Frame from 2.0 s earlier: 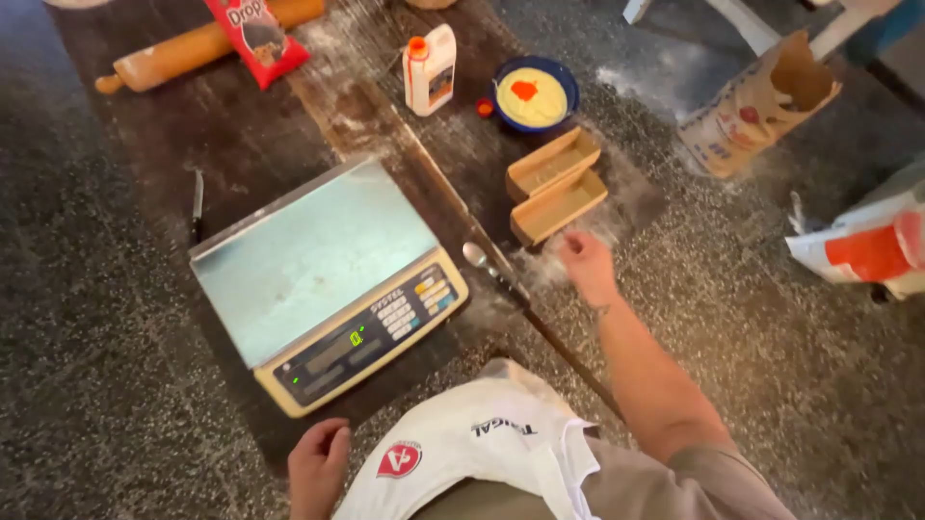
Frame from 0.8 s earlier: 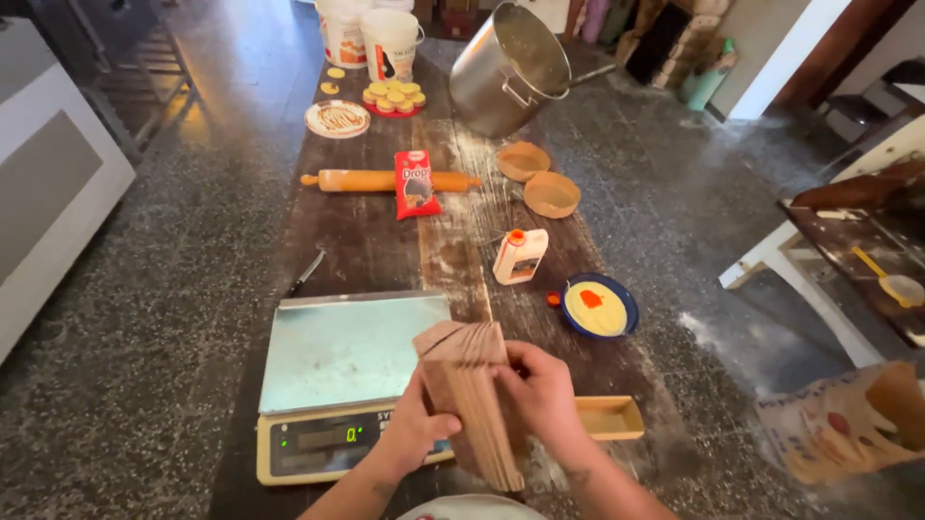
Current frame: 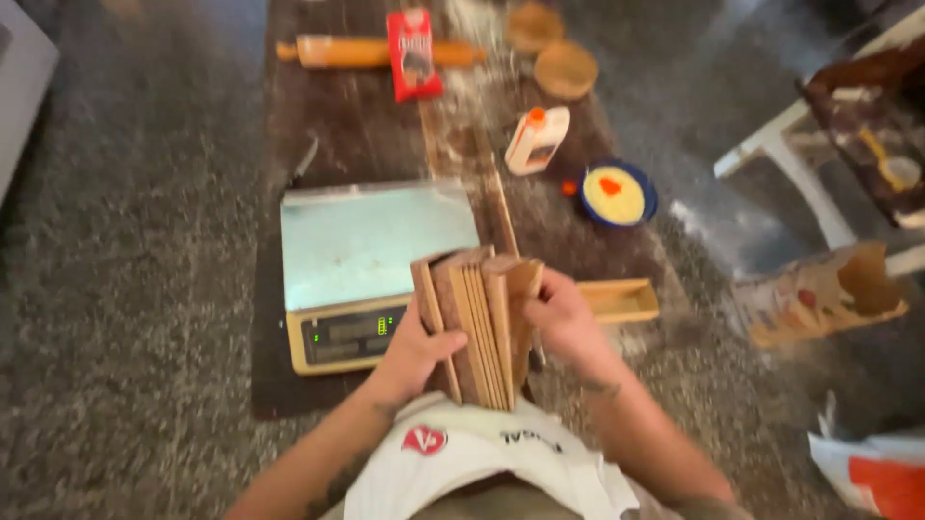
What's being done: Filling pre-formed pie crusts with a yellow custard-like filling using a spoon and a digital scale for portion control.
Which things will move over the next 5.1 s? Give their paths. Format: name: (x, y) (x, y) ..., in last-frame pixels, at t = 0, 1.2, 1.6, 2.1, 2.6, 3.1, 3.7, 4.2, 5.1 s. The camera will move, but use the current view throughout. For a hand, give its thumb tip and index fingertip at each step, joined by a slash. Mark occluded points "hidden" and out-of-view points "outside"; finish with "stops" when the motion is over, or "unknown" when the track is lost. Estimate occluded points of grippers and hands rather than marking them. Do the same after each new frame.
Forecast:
stack of brown paper loaf molds: (467, 329) (432, 302) (462, 306) (440, 313) (411, 299) (397, 310) (446, 298) (444, 307) (408, 290)
brown paper loaf mold: (522, 318) (491, 224) stops
brown paper loaf mold: hidden hidden hidden (491, 312) (563, 255) (531, 223) stops
brown paper loaf mold: hidden hidden hidden hidden hidden hidden hidden (481, 308) (580, 239)
left hand: (478, 338)/(460, 287) (419, 311)/(409, 288) (464, 313)/(440, 282) (456, 331)/(440, 291) (418, 324)/(406, 291) (399, 328)/(390, 309) (452, 315)/(441, 285) (448, 325)/(427, 292) (415, 315)/(402, 288)
right hand: (510, 302)/(502, 288) (503, 244)/(502, 242) (491, 298)/(490, 289) (501, 312)/(507, 314) (559, 245)/(561, 234) (540, 227)/(546, 221) (478, 296)/(486, 283) (493, 310)/(497, 309) (581, 240)/(580, 232)

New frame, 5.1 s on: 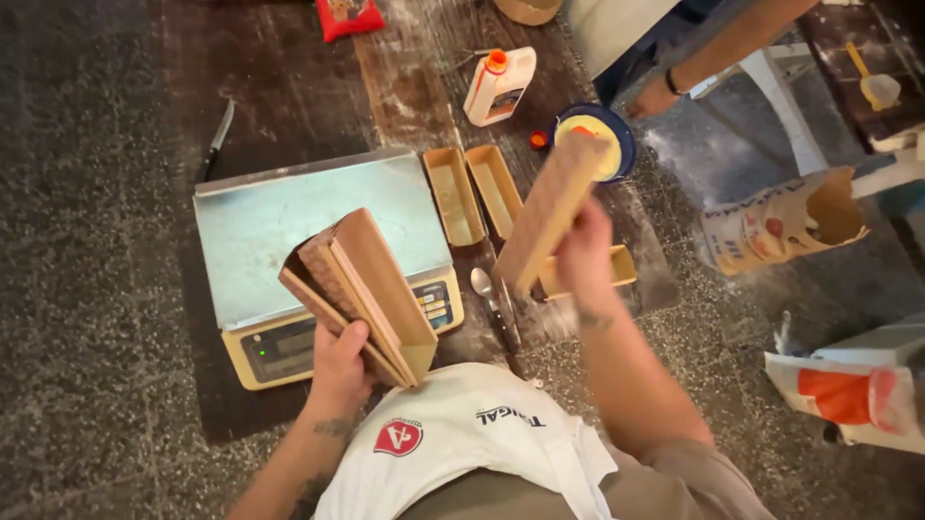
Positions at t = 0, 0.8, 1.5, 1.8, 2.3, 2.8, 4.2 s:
stack of brown paper loaf molds: (358, 296) (348, 303) (394, 300) (369, 315) (285, 357) (313, 62) (317, 93)
stack of brown paper loaf molds: (619, 267) (619, 267) (619, 267) (619, 267) (619, 267) hidden (504, 327)
brown paper loaf mold: (552, 212) (528, 176) stops
left hand: (370, 324)/(352, 290) (360, 329)/(343, 302) (370, 303)/(359, 253) (310, 292)/(298, 255) (201, 344)/(211, 309) (160, 412)/(167, 397) (441, 394)/(424, 303)
right hand: (553, 219)/(552, 210) (558, 233)/(560, 221) (442, 323)/(416, 287) (432, 329)/(400, 305) (357, 352)/(333, 339) (367, 92)/(361, 86) (518, 285)/(508, 279)

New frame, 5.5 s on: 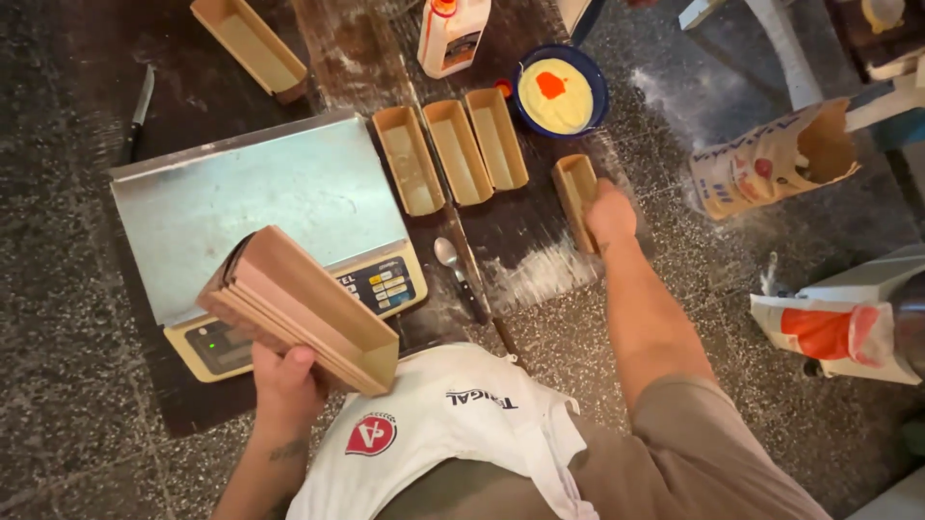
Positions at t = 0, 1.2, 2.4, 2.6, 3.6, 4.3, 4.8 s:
stack of brown paper loaf molds: (303, 311) (368, 306) (373, 307) (382, 303) (335, 303) (330, 306) (337, 137)
brown paper loaf mold: hidden (401, 287) (540, 243) stops
brown paper loaf mold: hidden hidden hidden (414, 286) (467, 258) (492, 265) (492, 265)
left hand: (319, 348)/(298, 294) (388, 340)/(345, 281) (390, 334)/(371, 284) (402, 334)/(380, 280) (347, 335)/(320, 290) (327, 340)/(312, 299) (211, 377)/(219, 353)
right hand: (583, 203)/(598, 189) (403, 297)/(400, 293) (474, 276)/(474, 262) (411, 310)/(409, 290) (472, 260)/(480, 260) (402, 338)/(391, 321) (339, 219)/(345, 231)

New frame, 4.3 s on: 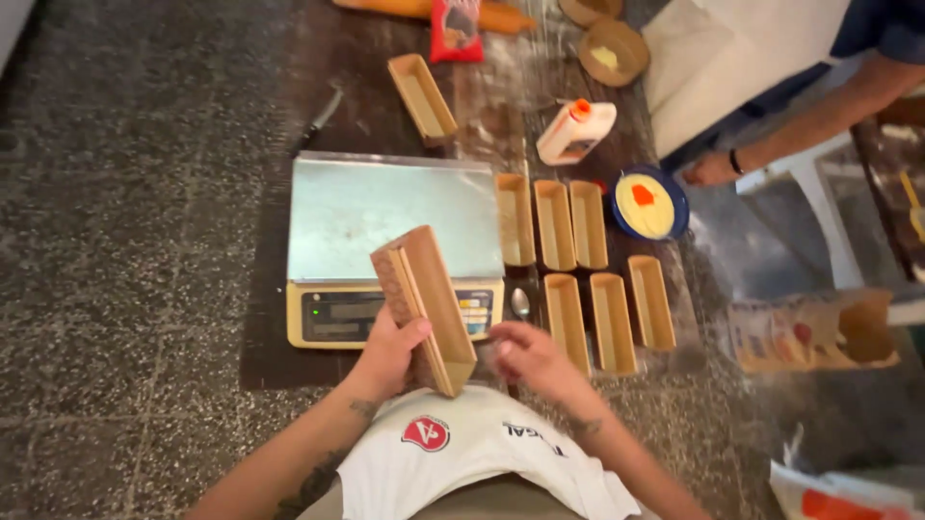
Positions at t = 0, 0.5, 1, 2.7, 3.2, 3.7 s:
stack of brown paper loaf molds: (425, 309) (494, 174) (427, 86) stops
left hand: (431, 331)/(421, 295) (327, 329)/(336, 313) (225, 394)/(229, 385) unknown
right hand: (499, 348)/(487, 333) (486, 231)/(482, 244) (445, 103)/(461, 122) (500, 400)/(496, 393) (540, 488)/(541, 503) (426, 474)/(431, 472)

